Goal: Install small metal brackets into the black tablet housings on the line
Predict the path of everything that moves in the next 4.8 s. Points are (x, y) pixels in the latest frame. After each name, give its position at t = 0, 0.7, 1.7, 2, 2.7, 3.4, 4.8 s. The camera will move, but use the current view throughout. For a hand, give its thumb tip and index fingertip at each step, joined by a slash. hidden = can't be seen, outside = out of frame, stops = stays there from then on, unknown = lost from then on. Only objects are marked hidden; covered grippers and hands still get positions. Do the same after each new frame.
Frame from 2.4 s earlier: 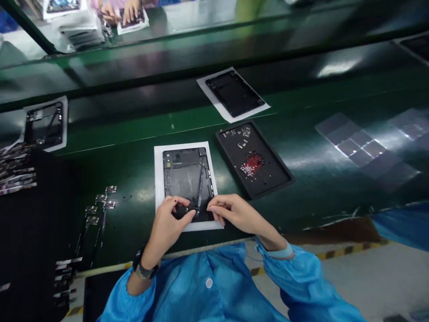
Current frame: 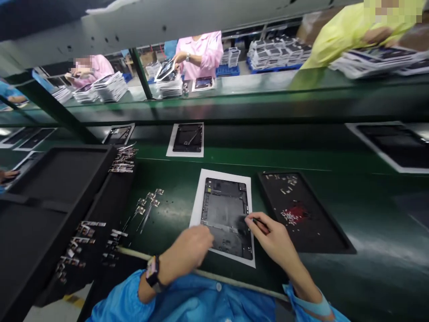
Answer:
flex cable with metal bracket: hidden (153, 178) (232, 234) (232, 234) (231, 234) (231, 233) (237, 241)
left hand: (204, 240)/(206, 244) (154, 181)/(154, 177) (232, 233)/(221, 228) (233, 232)/(222, 229) (233, 233)/(222, 230) (232, 231)/(222, 230) (236, 239)/(231, 235)
right hand: (247, 219)/(246, 223) (234, 230)/(231, 234) (235, 238)/(232, 242) (234, 238)/(231, 242) (233, 238)/(231, 242) (246, 240)/(243, 240) (237, 245)/(243, 252)

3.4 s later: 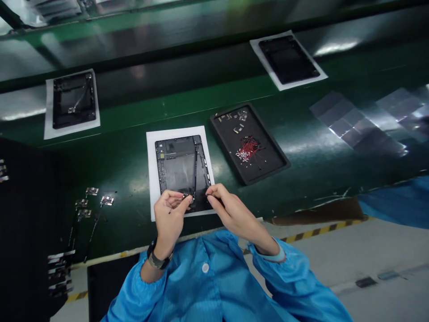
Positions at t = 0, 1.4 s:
flex cable with metal bracket: (191, 197) (198, 202)
left hand: (192, 194)/(182, 197) (197, 201)/(192, 199)
right hand: (206, 197)/(204, 198) (199, 205)/(205, 209)

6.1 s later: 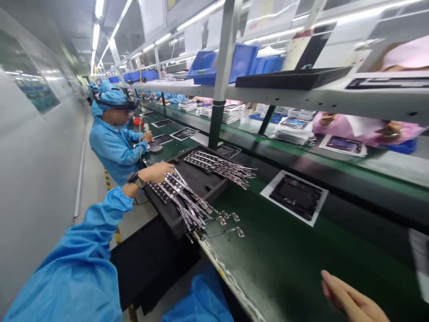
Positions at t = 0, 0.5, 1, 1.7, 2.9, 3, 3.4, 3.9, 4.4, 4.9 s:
panel of metal brackets with flex cables: (171, 186) (173, 184) (149, 163) outside (303, 309) (307, 311) stops
narrow strip of brackets with flex cables: hidden hidden hidden hidden (336, 296) (339, 301) (347, 288) (348, 289) (334, 279) (330, 274)
left hand: (162, 175)/(175, 174) (164, 175)/(172, 175) (149, 153)/(149, 149) (340, 321)/(321, 311) (299, 286)/(303, 282) (301, 285)/(304, 285) (308, 265)/(309, 271) (311, 270)/(309, 269) (304, 259)/(302, 262) (296, 248)/(292, 252)

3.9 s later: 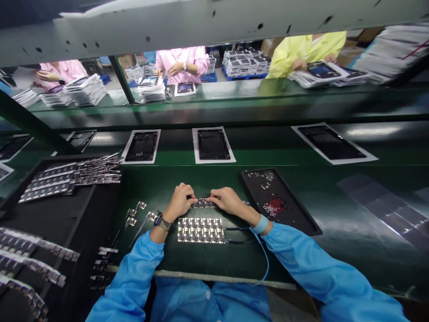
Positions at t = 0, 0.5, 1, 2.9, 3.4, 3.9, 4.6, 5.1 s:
black tablet housing on white sheet: (212, 144) (212, 144) (212, 144) (193, 143) (200, 151) (214, 196) (209, 193) (209, 193)
flex cable with metal bracket: (151, 216) (151, 216) (151, 216) (151, 216) (151, 216) (151, 216) (152, 216) (155, 200)
narrow strip of brackets with flex cables: (203, 203) (197, 203) (192, 202) (137, 187) stops
left hand: (196, 199)/(194, 201) (190, 196)/(190, 199) (183, 193)/(184, 198) (180, 149)/(174, 147) (185, 157)/(184, 157) (201, 210)/(197, 210) (152, 216)/(150, 212) (163, 201)/(152, 195)
right hand: (206, 197)/(215, 204) (199, 199)/(204, 202) (200, 197)/(205, 201) outside unknown

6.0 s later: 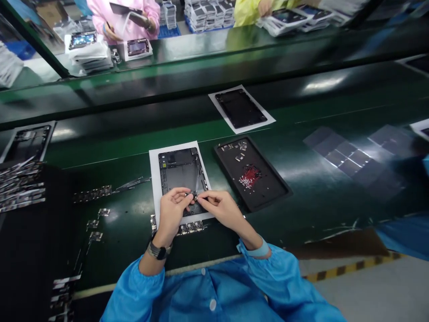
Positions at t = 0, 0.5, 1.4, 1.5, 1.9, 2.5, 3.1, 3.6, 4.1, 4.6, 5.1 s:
flex cable with metal bracket: (194, 196) (197, 199) (198, 198) (197, 199) (199, 199) (198, 197) (198, 198) (198, 199) (199, 200) stops
left hand: (195, 194)/(190, 190) (196, 198)/(193, 195) (198, 201)/(196, 205) (198, 201)/(196, 205) (199, 204)/(198, 208) (196, 200)/(194, 199) (195, 200)/(194, 200) (194, 200)/(196, 202) (197, 201)/(195, 201) stops
right hand: (198, 199)/(195, 202) (199, 201)/(197, 206) (200, 203)/(198, 208) (200, 204)/(197, 208) (201, 205)/(198, 210) (201, 206)/(200, 211) stops

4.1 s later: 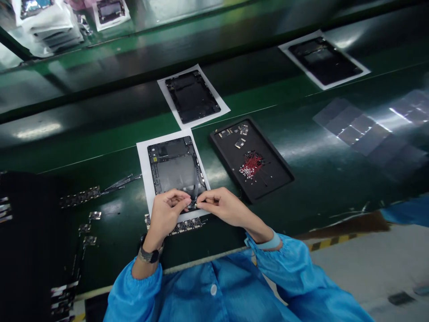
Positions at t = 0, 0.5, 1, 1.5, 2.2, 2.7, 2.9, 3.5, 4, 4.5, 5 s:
black tablet housing on white sheet: (174, 172) (174, 172) (174, 172) (178, 179) (175, 177) (135, 147) (97, 120) (111, 113) (23, 112) stops
black tablet housing on white sheet: (192, 97) (192, 97) (192, 97) (192, 97) (163, 105) (162, 104) (155, 105) (178, 172) stops
flex cable with metal bracket: (193, 199) (194, 201) (195, 202) (44, 131) stops
panel of metal brackets with flex cables: (184, 225) (184, 225) (184, 225) (184, 225) (184, 225) (184, 225) (184, 225) (184, 225) (184, 225) (171, 227) (174, 226)
left hand: (192, 199)/(189, 199) (193, 200)/(190, 199) (194, 200)/(191, 200) (158, 170)/(157, 164) (148, 142)/(151, 142) (105, 110)/(107, 112) (73, 88)/(70, 93) (100, 81)/(101, 79) (144, 200)/(143, 192) (153, 231)/(153, 218) (166, 234)/(160, 216)
right hand: (195, 203)/(197, 209) (195, 205)/(199, 210) (195, 206)/(200, 210) (223, 166)/(226, 177) (186, 111)/(193, 111) (176, 112)/(182, 112) (170, 109)/(178, 117) (195, 182)/(205, 192) (313, 171)/(302, 170) (290, 186)/(284, 179) (221, 165)/(214, 164)

